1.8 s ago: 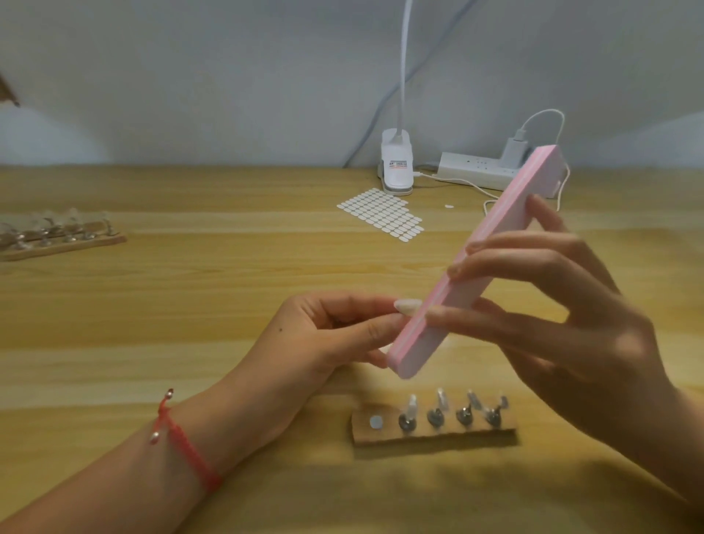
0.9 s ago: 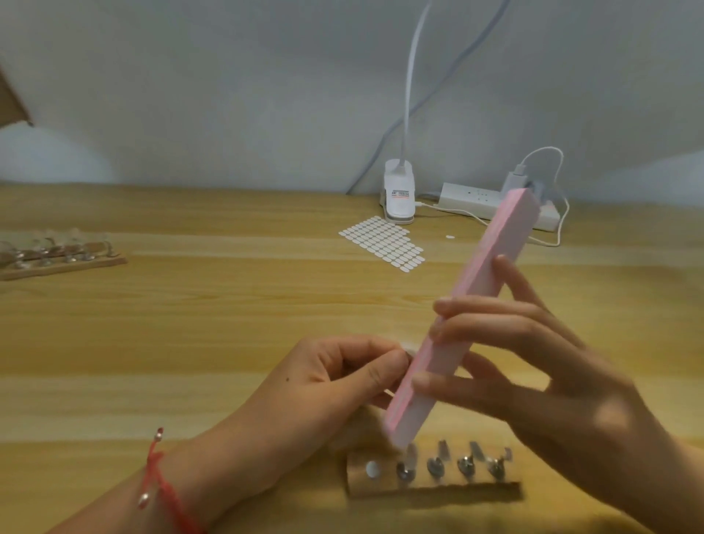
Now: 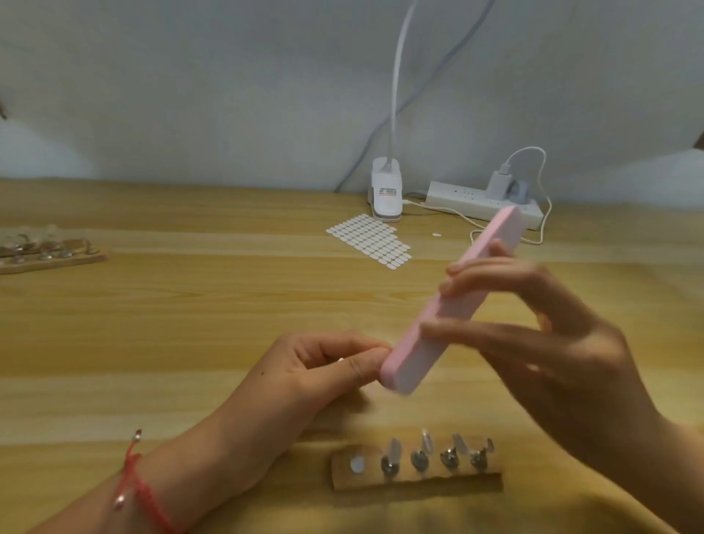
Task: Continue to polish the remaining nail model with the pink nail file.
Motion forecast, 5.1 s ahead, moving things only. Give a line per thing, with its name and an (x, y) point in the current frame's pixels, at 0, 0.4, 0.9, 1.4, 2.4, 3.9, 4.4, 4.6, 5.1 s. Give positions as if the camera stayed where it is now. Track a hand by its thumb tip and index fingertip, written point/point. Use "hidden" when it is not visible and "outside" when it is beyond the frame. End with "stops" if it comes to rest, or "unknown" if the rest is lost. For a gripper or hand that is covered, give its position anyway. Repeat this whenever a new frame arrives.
pink nail file: (452, 299) (403, 372) (418, 351) (432, 331) (432, 326) (509, 312) stops
large nail tip on metal stand: (387, 344) (385, 343) hidden hidden hidden (367, 414) (360, 453) stops
nail tip on metal stand: (392, 458) (392, 458) (392, 458) (392, 458) (392, 458) (392, 458) (392, 458) (391, 464) (397, 344)
left hand: (397, 366)/(409, 363) (376, 351)/(398, 357) (382, 359)/(401, 368) (390, 365)/(409, 378) (397, 377)/(411, 379) (324, 289)/(336, 286) (338, 299)/(331, 290) (322, 307)/(331, 292) (412, 383)/(386, 342)
right hand: (453, 328)/(420, 310) (415, 376)/(377, 376) (428, 361)/(390, 364) (430, 349)/(404, 339) (436, 345)/(415, 324) (367, 445)/(344, 369) (364, 517)/(337, 401) (373, 469)/(350, 450) (378, 358)/(381, 315)

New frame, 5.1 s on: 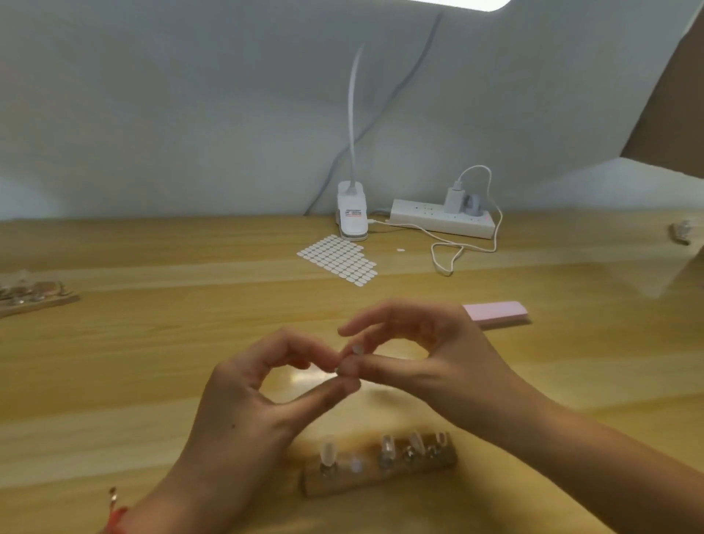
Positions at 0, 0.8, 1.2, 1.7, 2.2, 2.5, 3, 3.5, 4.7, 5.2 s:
pink nail file: (475, 315) (412, 287) (395, 293) (385, 309) (381, 319) (414, 293) (396, 315) (368, 353) (376, 333) (423, 293)
nail tip on metal stand: (351, 358) (344, 354) hidden hidden hidden (355, 364) (345, 355) hidden hidden (333, 337)
left hand: (364, 391)/(344, 357) (346, 377)/(358, 366) (342, 371)/(356, 357) (349, 379)/(356, 364) (359, 388)/(359, 371) (360, 379)/(357, 369) (340, 368)/(352, 352) (343, 378)/(358, 363) (345, 371)/(354, 359) (331, 345)/(343, 333)
right hand: (336, 372)/(336, 334) (405, 326)/(377, 297) (398, 325)/(359, 317) (395, 334)/(356, 327) (391, 346)/(351, 338) (414, 312)/(386, 286) (411, 332)/(376, 316) (399, 354)/(348, 364) (386, 350)/(346, 338) (420, 307)/(402, 271)

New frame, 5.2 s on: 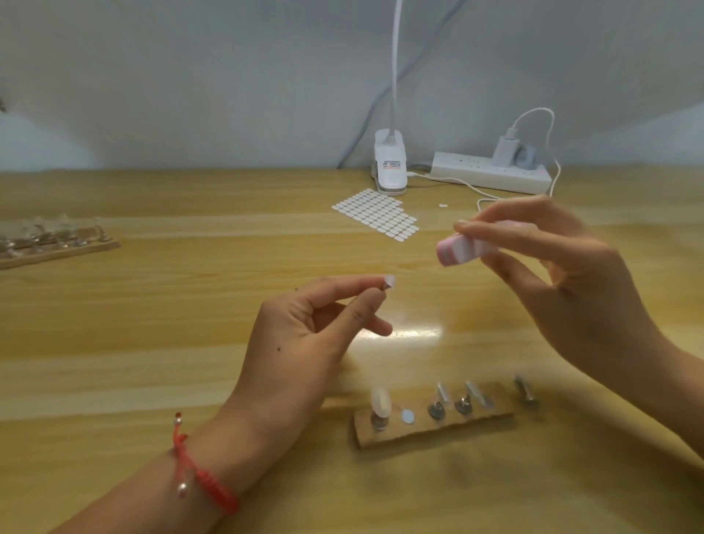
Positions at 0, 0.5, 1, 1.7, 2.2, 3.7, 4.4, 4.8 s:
pink nail file: (484, 242) (441, 274) (448, 251) (434, 262) (443, 254) (439, 267) (408, 301) (422, 280)
nail tip on metal stand: (386, 284) (394, 300) hidden hidden hidden hidden hidden hidden
left hand: (384, 293)/(397, 279) (393, 312)/(399, 294) (404, 313)/(414, 296) (390, 306)/(409, 296) (384, 305)/(408, 294) (397, 320)/(416, 306) (390, 316)/(404, 304) (397, 311)/(408, 301)
right hand: (479, 258)/(464, 214) (453, 299)/(412, 283) (433, 304)/(402, 291) (433, 296)/(395, 291) (454, 280)/(407, 273) (447, 286)/(411, 269) (436, 317)/(382, 314) (444, 298)/(396, 287)

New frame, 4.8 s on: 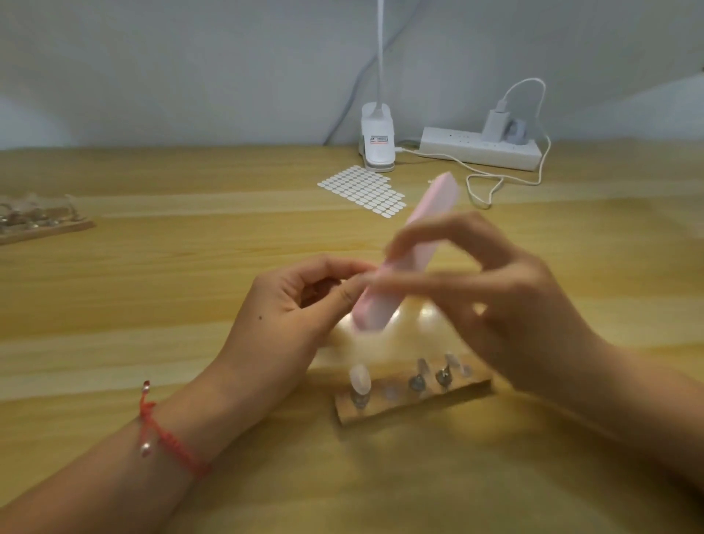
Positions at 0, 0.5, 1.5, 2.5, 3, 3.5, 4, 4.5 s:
pink nail file: (406, 252) (379, 288) (431, 226) (404, 246) (414, 245) (430, 233) (436, 216) (421, 236)
nail tip on metal stand: hidden hidden hidden (367, 290) (363, 270) (372, 268) (375, 279) hidden
left hand: (378, 282)/(391, 274) (387, 278)/(388, 276) (375, 283)/(391, 274) (391, 285)/(394, 284) (360, 264)/(355, 261) (365, 279)/(361, 259) (368, 290)/(326, 279) (378, 294)/(317, 288)
right hand: (428, 271)/(378, 259) (407, 299)/(348, 308) (434, 250)/(395, 238) (395, 303)/(363, 294) (422, 277)/(384, 268) (432, 255)/(403, 239) (433, 254)/(396, 250) (434, 259)/(394, 239)

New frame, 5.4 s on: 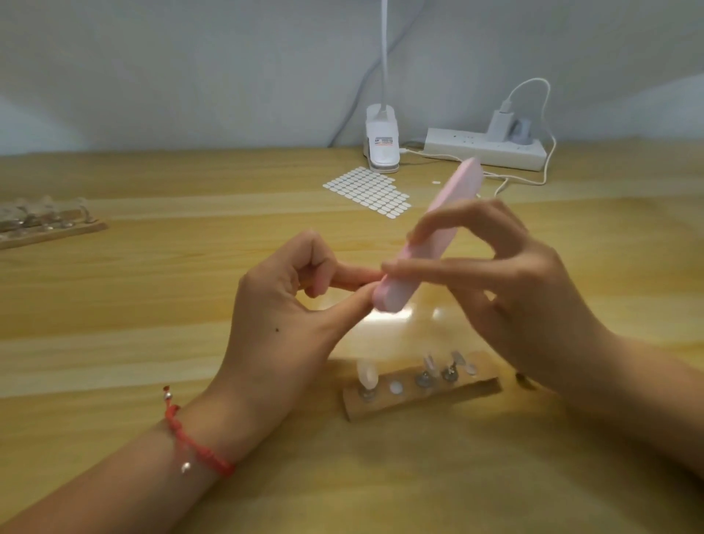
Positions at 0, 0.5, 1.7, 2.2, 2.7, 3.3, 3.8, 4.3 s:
pink nail file: (429, 235) (430, 229) (489, 216) (490, 218) (488, 208) (459, 228) (434, 263) (411, 278)
nail tip on metal stand: hidden hidden (401, 334) (391, 362) (399, 378) stops
nail tip on metal stand: (427, 373) (427, 373) (427, 373) (427, 373) (427, 373) (443, 379) (351, 290) hidden
left hand: (391, 296)/(318, 299) (385, 295)/(317, 303) (431, 348)/(380, 289) (422, 380)/(425, 310) (461, 402)/(431, 310) (464, 381)/(453, 377) (384, 287)/(389, 276) (397, 288)/(405, 281)
right hand: (435, 258)/(389, 257) (434, 254)/(389, 251) (495, 227)/(473, 192) (492, 231)/(472, 191) (495, 221)/(477, 175) (466, 238)/(453, 193) (445, 270)/(409, 233) (431, 281)/(383, 263)

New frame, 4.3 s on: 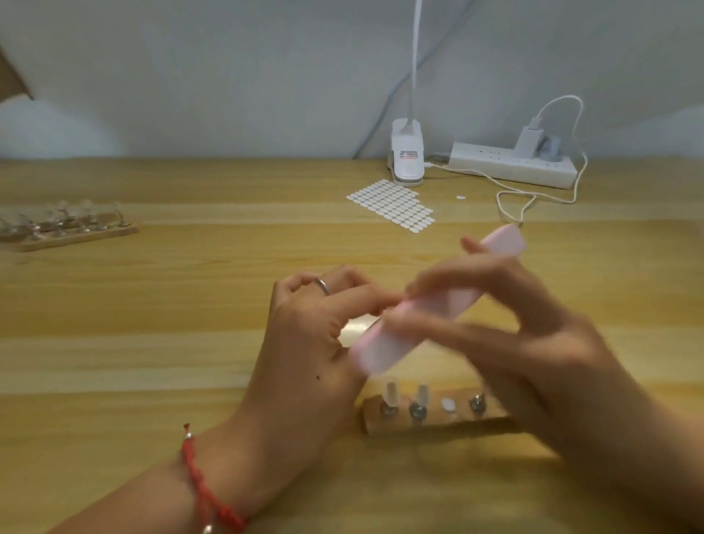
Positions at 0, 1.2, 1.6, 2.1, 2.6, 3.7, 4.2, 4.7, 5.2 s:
pink nail file: (438, 299) (442, 285) (428, 297) (421, 310) (430, 288) (457, 255) (447, 272) (422, 278) (497, 133)
nail tip on metal stand: hidden hidden hidden hidden hidden hidden (419, 313) (386, 271) (377, 267)
left hand: (423, 310)/(431, 303) (425, 306)/(435, 293) (428, 314)/(436, 295) (425, 321)/(432, 301) (422, 303)/(428, 291) (394, 328)/(392, 320) (419, 311)/(417, 347) (376, 268)/(407, 280) (384, 270)/(405, 277)
right hand: (458, 303)/(409, 283) (457, 292)/(424, 257) (444, 305)/(402, 284) (445, 313)/(393, 299) (451, 290)/(413, 260) (463, 274)/(416, 274) (471, 275)/(424, 289) (440, 315)/(418, 254) (524, 209)/(513, 130)

